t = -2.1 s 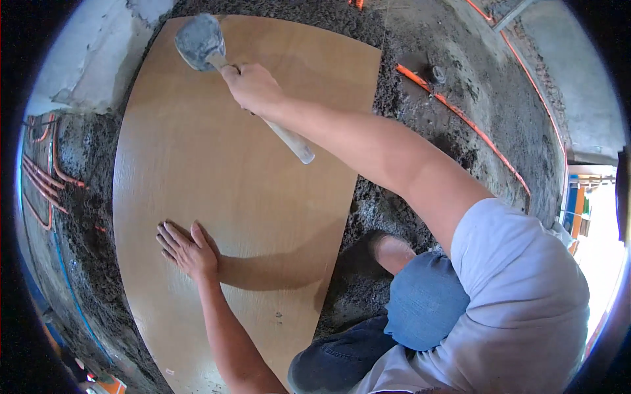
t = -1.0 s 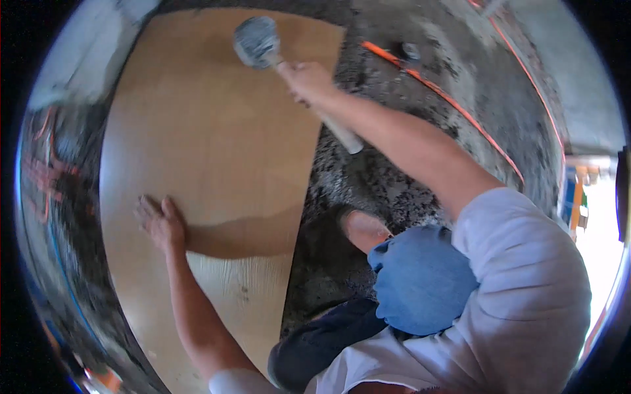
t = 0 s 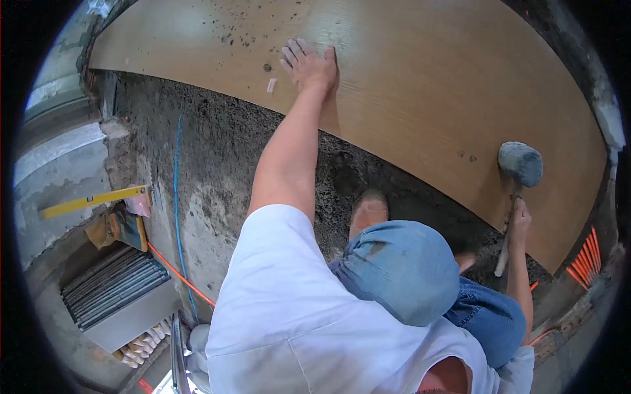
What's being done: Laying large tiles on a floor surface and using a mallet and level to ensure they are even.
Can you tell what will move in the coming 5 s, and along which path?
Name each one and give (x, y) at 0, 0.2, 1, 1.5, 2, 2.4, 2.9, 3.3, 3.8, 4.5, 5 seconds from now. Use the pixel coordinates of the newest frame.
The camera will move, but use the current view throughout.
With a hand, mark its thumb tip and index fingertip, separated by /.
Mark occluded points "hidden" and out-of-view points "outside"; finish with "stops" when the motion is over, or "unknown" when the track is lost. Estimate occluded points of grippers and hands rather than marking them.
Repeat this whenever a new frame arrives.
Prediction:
rubber mallet with wooden handle: (520, 174) (514, 157) outside outside outside (533, 59) (584, 132) (593, 157) (592, 199) (579, 227) (571, 238)
left hand: (330, 49)/(297, 39) (328, 48)/(294, 41) outside unknown
right hand: (518, 201)/(511, 200) (515, 187)/(505, 184) (450, 7)/(443, 16) outside (475, 1)/(469, 13) (532, 68)/(520, 77) (580, 138)/(571, 137) (588, 162)/(579, 157) (585, 202)/(577, 196) (573, 232)/(565, 225) (566, 241)/(557, 234)

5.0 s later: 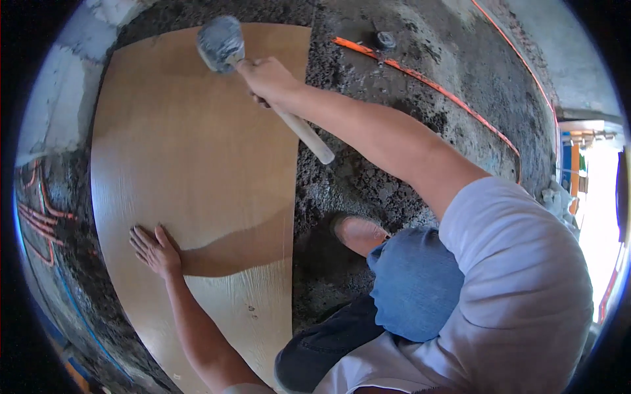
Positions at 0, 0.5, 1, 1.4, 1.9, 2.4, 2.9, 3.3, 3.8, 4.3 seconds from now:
rubber mallet with wooden handle: (230, 54) (234, 122) (208, 214) (214, 260) (212, 313) (174, 356) (150, 341) (142, 294) (96, 147) (123, 84)
left hand: (157, 228)/(134, 228) (239, 323)/(221, 333) (245, 365)/(248, 376) (245, 366)/(249, 377) unknown
right hand: (239, 67)/(244, 82) (256, 131)/(268, 137) (227, 216)/(244, 210) (230, 261)/(251, 251) (221, 315)/(235, 305) (181, 355)/(191, 347) (159, 343)/(166, 334) (148, 291)/(167, 286) (102, 153)/(117, 165) (131, 92)/(143, 109)

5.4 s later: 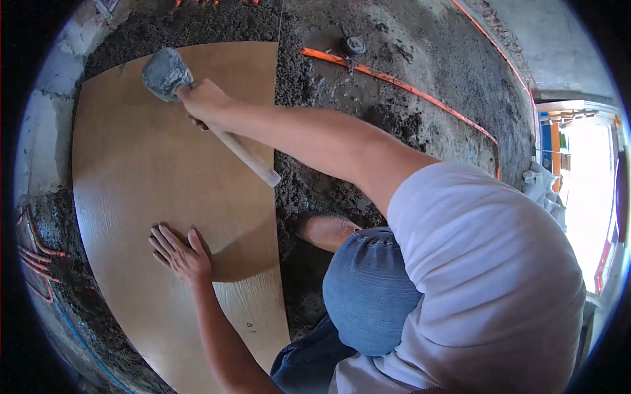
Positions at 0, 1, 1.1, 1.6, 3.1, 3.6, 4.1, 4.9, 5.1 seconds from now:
rubber mallet with wooden handle: (175, 84) (117, 99) (120, 103) (119, 85) (194, 182) (180, 248) (200, 293) (153, 355) (149, 352)
right hand: (183, 87)/(190, 106) (128, 100)/(137, 110) (122, 102)/(132, 112) (126, 92)/(137, 107) (204, 179)/(218, 182) (201, 252)/(207, 241) (211, 294)/(221, 286) (155, 357)/(159, 346) (152, 354)/(155, 343)

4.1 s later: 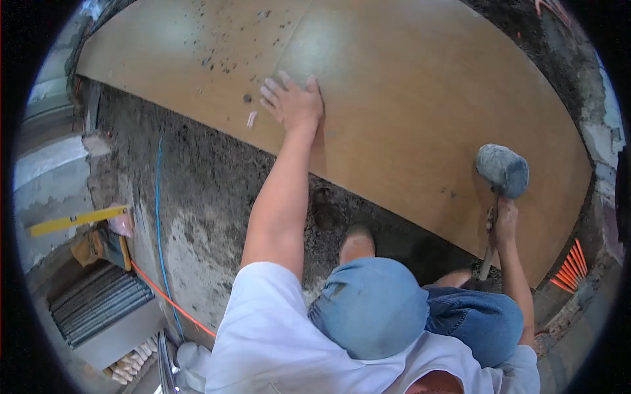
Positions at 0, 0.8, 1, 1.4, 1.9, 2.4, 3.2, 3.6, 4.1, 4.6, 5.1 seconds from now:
rubber mallet with wooden handle: (502, 180) (477, 31) (481, 32) (488, 57) (517, 179) (508, 202) (504, 208) (532, 234) (547, 242) (551, 247) (552, 239)
right hand: (503, 197)/(493, 200) (482, 39)/(474, 52) (485, 42)/(476, 50) (492, 68)/(482, 78) (511, 194)/(500, 197) (504, 215)/(494, 219) (496, 216)/(484, 217) (522, 237)/(512, 229) (539, 235)/(529, 231) (542, 240)/(534, 235) (531, 283)/(525, 285)

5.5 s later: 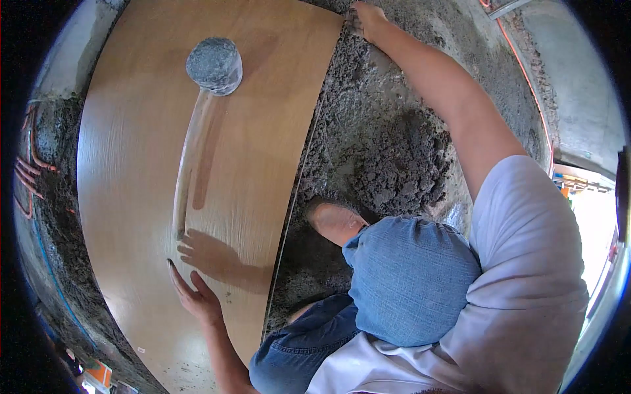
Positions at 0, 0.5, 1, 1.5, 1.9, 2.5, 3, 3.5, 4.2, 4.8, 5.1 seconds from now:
rubber mallet with wooden handle: (209, 85) (209, 85) (209, 85) (209, 85) (209, 85) (209, 85) (237, 39) (214, 160) (207, 276) (185, 281) (186, 281)
thin white guide string: (298, 182) (292, 212) (294, 208) (272, 279) (263, 322) hidden hidden hidden hidden hidden hidden
left hand: (193, 270)/(172, 259) (243, 292)/(241, 286) (271, 296)/(266, 292) (266, 332)/(261, 329) (255, 359)/(253, 358) (281, 358)/(275, 358) (211, 321)/(196, 325) (196, 335)/(200, 348) (199, 340)/(203, 350) (215, 350)/(207, 359) outside/(330, 392)
right hand: (358, 6)/(356, 10) (331, 80)/(323, 83) (340, 65)/(329, 67) (299, 155)/(300, 164) (274, 233)/(288, 232) (256, 179)/(260, 164) (224, 23)/(228, 35) (248, 133)/(259, 135) (226, 240)/(236, 231) (234, 218)/(221, 199) (355, 325)/(364, 294)

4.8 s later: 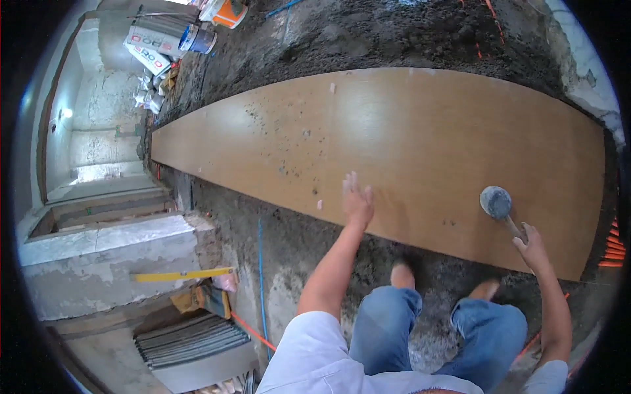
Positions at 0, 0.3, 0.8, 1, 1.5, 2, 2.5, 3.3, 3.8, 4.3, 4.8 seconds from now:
left hand: (370, 189)/(353, 175) (342, 322)/(337, 307) outside outside (216, 340)/(221, 338) (191, 277)/(195, 276) (169, 221)/(174, 222) (188, 213)/(190, 212) (202, 188)/(207, 192) (218, 184)/(222, 188) (219, 185)/(221, 187)
right hand: (520, 241)/(524, 228) (540, 324)/(543, 322) (545, 349)/(550, 333) (468, 372)/(474, 357) (415, 349)/(425, 343) (137, 173)/(140, 158) (153, 149)/(158, 147) (187, 68)/(191, 64) (203, 106)/(207, 104) (221, 98)/(225, 96) (224, 97)/(227, 96)

